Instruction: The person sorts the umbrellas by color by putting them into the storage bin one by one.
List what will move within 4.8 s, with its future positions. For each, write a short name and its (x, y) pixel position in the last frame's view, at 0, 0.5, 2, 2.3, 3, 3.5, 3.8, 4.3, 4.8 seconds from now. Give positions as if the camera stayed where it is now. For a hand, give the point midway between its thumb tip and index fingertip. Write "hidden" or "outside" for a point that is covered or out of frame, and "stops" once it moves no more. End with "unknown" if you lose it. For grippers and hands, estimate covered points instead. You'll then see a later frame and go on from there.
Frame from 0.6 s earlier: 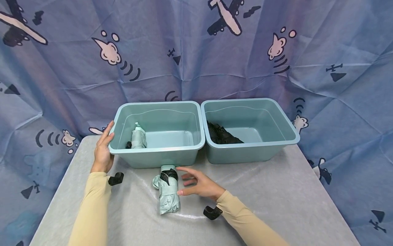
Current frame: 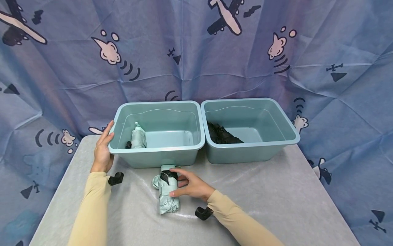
mint green folded umbrella with black patch: (168, 190) (168, 189) (168, 189) (169, 193) (167, 173) (161, 142) (155, 127) (150, 124) (150, 126)
right hand: (177, 181) (169, 184) (169, 182) (170, 184) (169, 161) (161, 131) (157, 118) (152, 114) (152, 118)

